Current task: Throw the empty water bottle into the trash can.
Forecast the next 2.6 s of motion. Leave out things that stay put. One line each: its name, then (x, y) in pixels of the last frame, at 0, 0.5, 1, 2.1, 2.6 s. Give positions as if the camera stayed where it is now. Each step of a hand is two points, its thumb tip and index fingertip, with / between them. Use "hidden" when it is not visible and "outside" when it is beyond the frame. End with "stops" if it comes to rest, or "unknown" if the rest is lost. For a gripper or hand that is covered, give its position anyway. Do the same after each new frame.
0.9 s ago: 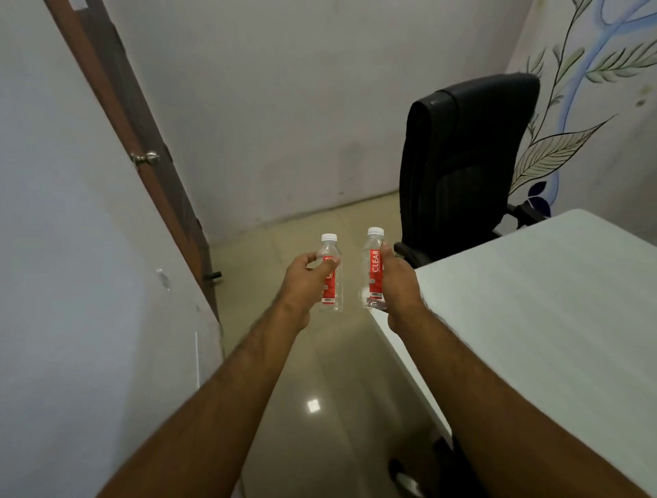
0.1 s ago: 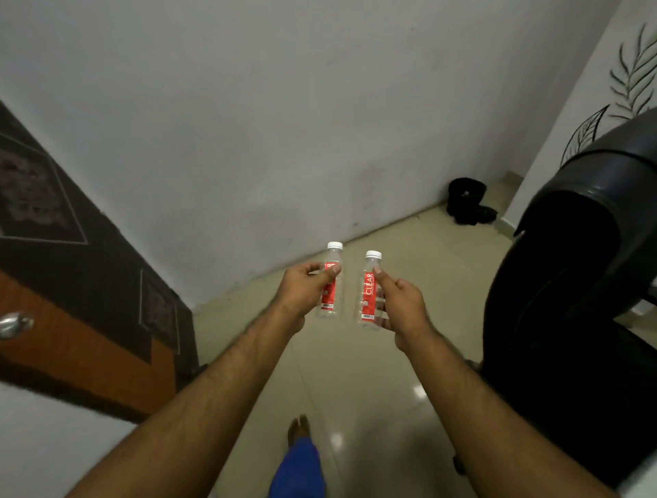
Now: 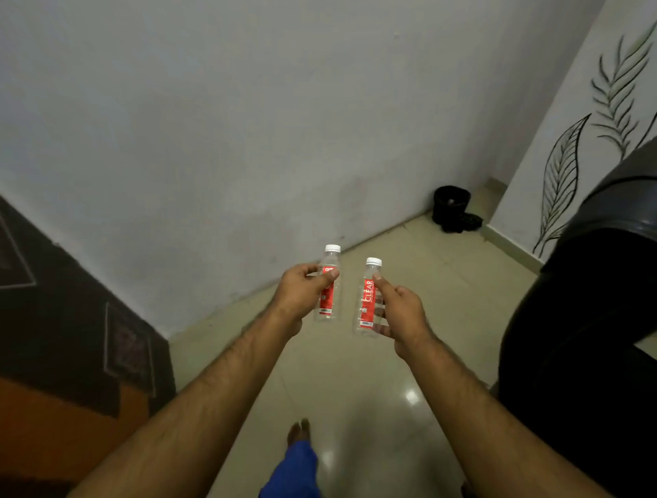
clear plastic bottle with red label: (328, 283) (358, 174) (420, 120) (451, 177) (452, 180)
clear plastic bottle with red label: (370, 297) (384, 186) (435, 127) (458, 182) (458, 182)
left hand: (336, 268)/(331, 269) (365, 161)/(365, 166) (425, 113)/(421, 114) (455, 169)/(450, 177) (454, 178)/(448, 181)
right hand: (373, 272)/(369, 290) (392, 166)/(388, 185) (443, 115)/(438, 127) (460, 177)/(459, 183) (461, 183)/(459, 185)

